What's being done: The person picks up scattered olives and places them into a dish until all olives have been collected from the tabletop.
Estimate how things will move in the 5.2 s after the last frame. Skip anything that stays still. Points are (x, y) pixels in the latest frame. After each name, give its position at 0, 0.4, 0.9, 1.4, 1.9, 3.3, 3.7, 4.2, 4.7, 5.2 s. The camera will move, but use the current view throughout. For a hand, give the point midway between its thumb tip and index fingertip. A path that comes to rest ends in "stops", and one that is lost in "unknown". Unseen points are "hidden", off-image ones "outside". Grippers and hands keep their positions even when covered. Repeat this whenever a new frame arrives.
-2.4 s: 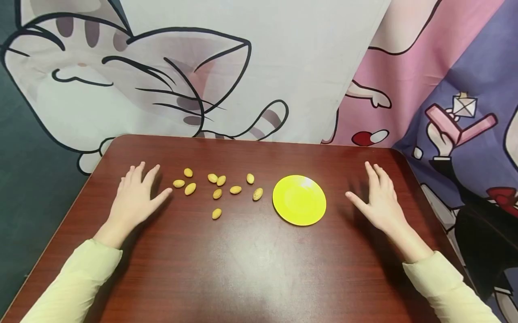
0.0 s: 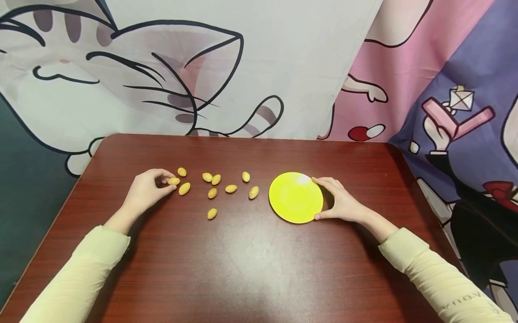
yellow olive: (174, 181) (186, 180) (217, 182) (253, 186) (280, 192) (295, 196) stops
left hand: (172, 184) (185, 182) (216, 184) (253, 188) (281, 195) (296, 197) (287, 189) (263, 185) (235, 195) (218, 206)

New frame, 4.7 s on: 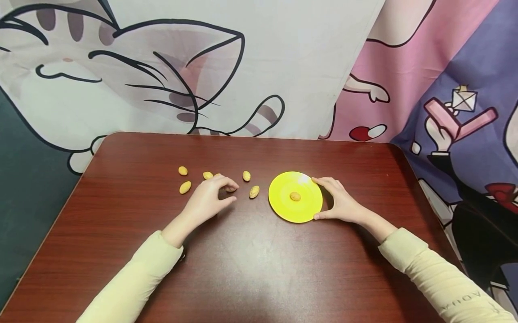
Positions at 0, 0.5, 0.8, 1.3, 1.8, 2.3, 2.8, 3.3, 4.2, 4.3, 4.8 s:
yellow olive: (213, 211) (213, 211) (213, 211) (214, 213) (215, 212) (231, 203) (252, 195) (272, 192) (285, 194) stops
left hand: (235, 194) (218, 205) (213, 210) (210, 214) (213, 214) (230, 205) (252, 197) (273, 193) (287, 195) stops

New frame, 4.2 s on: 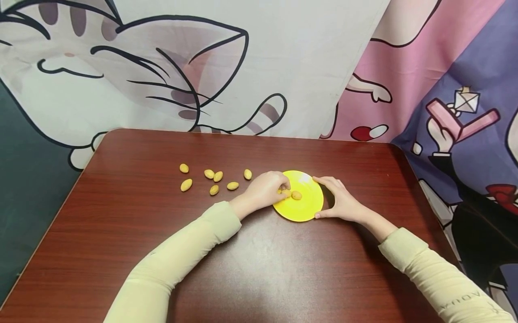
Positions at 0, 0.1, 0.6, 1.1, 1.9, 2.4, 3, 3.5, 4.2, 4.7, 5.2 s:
yellow olive: (184, 168) (184, 168) (184, 168) (184, 168) (184, 168) (184, 168) (184, 168) (184, 167) (184, 168) (191, 168) (199, 166)
left hand: (288, 193) (288, 194) (286, 192) (267, 179) (226, 167) (202, 165) (188, 164) (183, 167) (183, 168) (189, 168) (197, 166)

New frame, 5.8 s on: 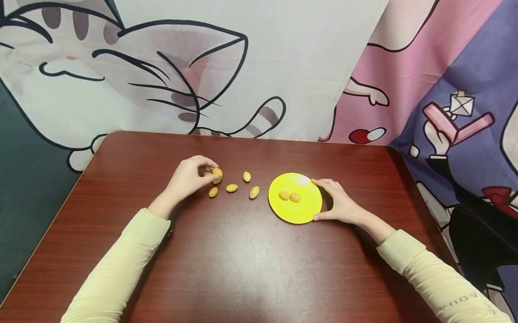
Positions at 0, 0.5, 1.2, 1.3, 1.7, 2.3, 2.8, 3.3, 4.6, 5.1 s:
yellow olive: (217, 171) (239, 175) (270, 186) (274, 188) (282, 196) (286, 201) stops
left hand: (216, 172) (239, 177) (270, 188) (274, 189) (283, 198) (287, 203) (285, 203) (285, 201) (237, 182) (215, 179)

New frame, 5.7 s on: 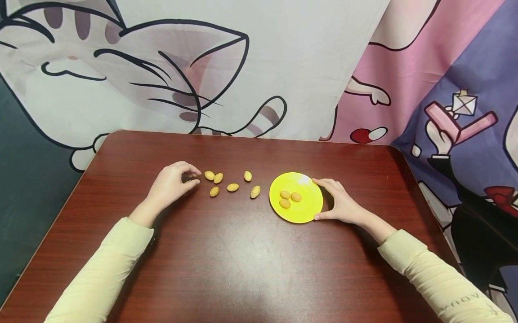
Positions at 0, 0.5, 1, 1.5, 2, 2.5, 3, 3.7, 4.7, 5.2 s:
yellow olive: (187, 186) (187, 186) (189, 186) (188, 186) (196, 182) (213, 180) (237, 178) (273, 183) (296, 201) (296, 204)
left hand: (196, 178) (188, 182) (188, 186) (188, 187) (195, 183) (214, 181) (239, 180) (274, 186) (299, 203) (297, 207)

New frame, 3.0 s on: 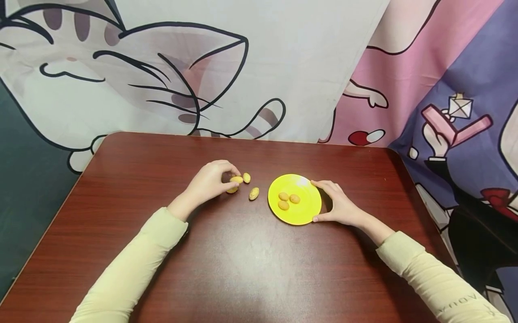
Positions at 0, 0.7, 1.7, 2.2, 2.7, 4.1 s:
yellow olive: (236, 179) (272, 185) (295, 203) (295, 206) stops
left hand: (238, 181) (273, 187) (297, 205) (296, 209) (297, 207) (245, 177)

